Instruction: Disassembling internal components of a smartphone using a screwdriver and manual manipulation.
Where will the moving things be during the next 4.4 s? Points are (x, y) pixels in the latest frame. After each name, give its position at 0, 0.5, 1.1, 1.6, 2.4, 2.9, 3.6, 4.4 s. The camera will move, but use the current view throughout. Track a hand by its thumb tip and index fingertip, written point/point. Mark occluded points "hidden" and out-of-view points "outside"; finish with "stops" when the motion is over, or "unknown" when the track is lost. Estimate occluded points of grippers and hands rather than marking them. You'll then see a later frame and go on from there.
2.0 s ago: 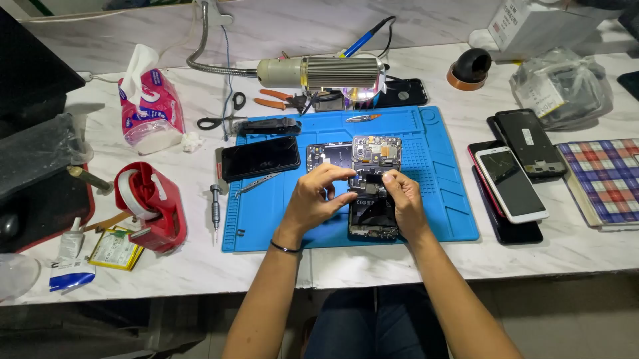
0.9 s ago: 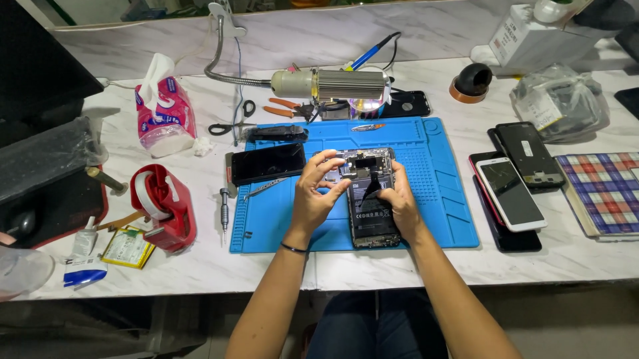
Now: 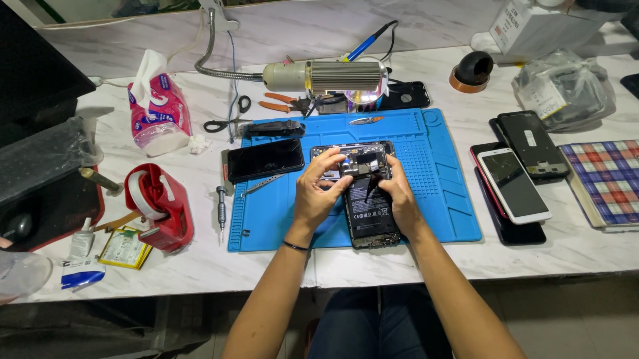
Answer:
smartphone motherboard: (361, 164) (365, 167) (366, 168) (366, 168) (365, 170) (367, 170) (372, 171) (377, 171)
left hand: (352, 178)/(344, 155) (357, 182)/(350, 160) (358, 182)/(353, 158) (344, 175)/(327, 143) (347, 170)/(348, 165) (349, 173)/(351, 166) (376, 167)/(371, 160) (352, 173)/(351, 164)
right hand: (376, 189)/(370, 158) (382, 168)/(369, 164) (378, 168)/(370, 170) (380, 168)/(371, 171) (377, 170)/(370, 171) (380, 168)/(372, 172) (384, 170)/(375, 172) (382, 168)/(377, 166)

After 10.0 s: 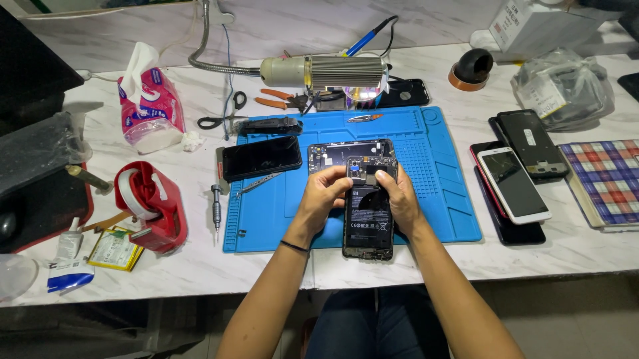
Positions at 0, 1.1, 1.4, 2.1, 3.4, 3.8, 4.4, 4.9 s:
left hand: (356, 180)/(361, 169) (357, 180)/(360, 168) (358, 180)/(361, 166) (353, 178)/(354, 167) (353, 178)/(353, 166) (353, 178)/(355, 165) (353, 181)/(355, 169) (328, 157)/(347, 165)
right hand: (373, 169)/(370, 166) (368, 165)/(371, 168) (366, 164)/(368, 169) (372, 179)/(391, 142) (354, 185)/(361, 164) (354, 183)/(364, 165) (355, 183)/(362, 169) (361, 191)/(364, 176)

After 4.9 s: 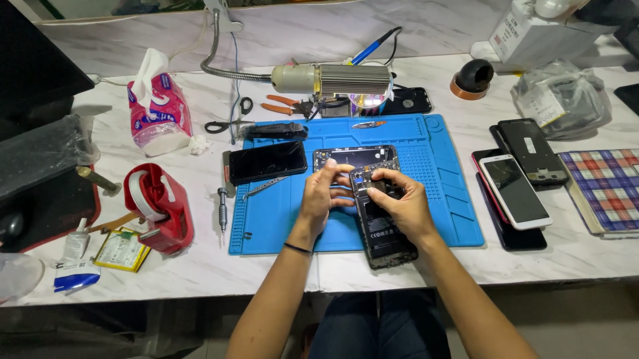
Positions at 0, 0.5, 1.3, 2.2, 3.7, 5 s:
opened smartphone frame with black battery: (383, 217) (395, 235) (390, 233) (382, 230) (381, 223) (378, 223)
smartphone motherboard: (373, 182) (365, 215) (359, 215) (351, 220) stops
left hand: (333, 161)/(351, 168) (298, 156)/(312, 155) (352, 185)/(354, 179) (348, 216)/(347, 194) (342, 222)/(337, 203) (343, 219)/(339, 199)
right hand: (365, 194)/(369, 179) (367, 227)/(358, 217) (364, 227)/(364, 206) (361, 228)/(363, 198) (376, 248)/(352, 221) (377, 245)/(351, 223)

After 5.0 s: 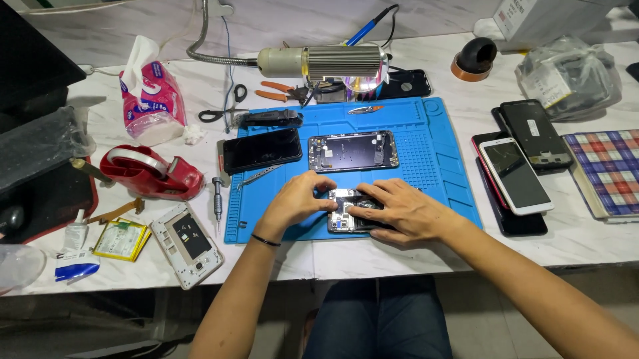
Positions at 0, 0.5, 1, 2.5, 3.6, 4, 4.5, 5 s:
left hand: (339, 206)/(335, 187) (338, 206)/(334, 180) (308, 210)/(331, 210) (306, 214)/(334, 210) (307, 217)/(333, 211) (300, 214)/(328, 207) (307, 216)/(332, 213) (302, 215)/(323, 208)
right hand: (373, 232)/(346, 210) (372, 232)/(348, 211) (372, 231)/(346, 211) (386, 232)/(350, 208) (363, 234)/(341, 209) (365, 230)/(340, 210) stops

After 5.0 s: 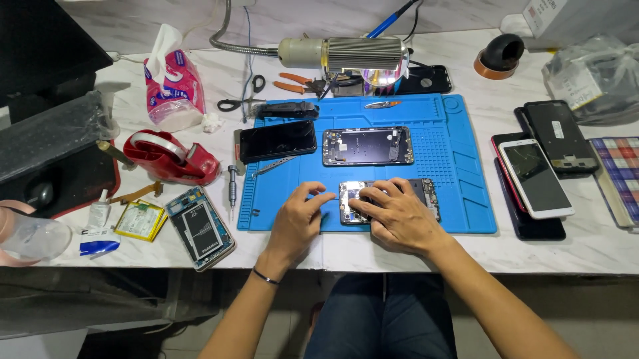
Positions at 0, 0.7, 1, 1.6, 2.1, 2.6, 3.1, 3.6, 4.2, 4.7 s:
silver precision screwdriver: (233, 189) hidden hidden hidden (322, 133) (334, 126) (337, 127) (332, 129) (324, 156) (343, 169)
left hand: (315, 206)/(335, 200) (257, 165)/(260, 154) (243, 155)/(248, 150) (226, 180)/(225, 153) (322, 137)/(321, 103) (335, 131)/(329, 112) (338, 131)/(334, 113) (327, 129)/(317, 113) (316, 158)/(300, 143) (336, 167)/(322, 149)
right hand: (375, 221)/(351, 204) (374, 219)/(351, 203) (374, 219)/(350, 203) (374, 220)/(352, 204) (374, 220)/(353, 205) (374, 219)/(353, 204) (375, 220)/(353, 203) (377, 220)/(350, 196) (378, 221)/(354, 194) (384, 192)/(381, 182)

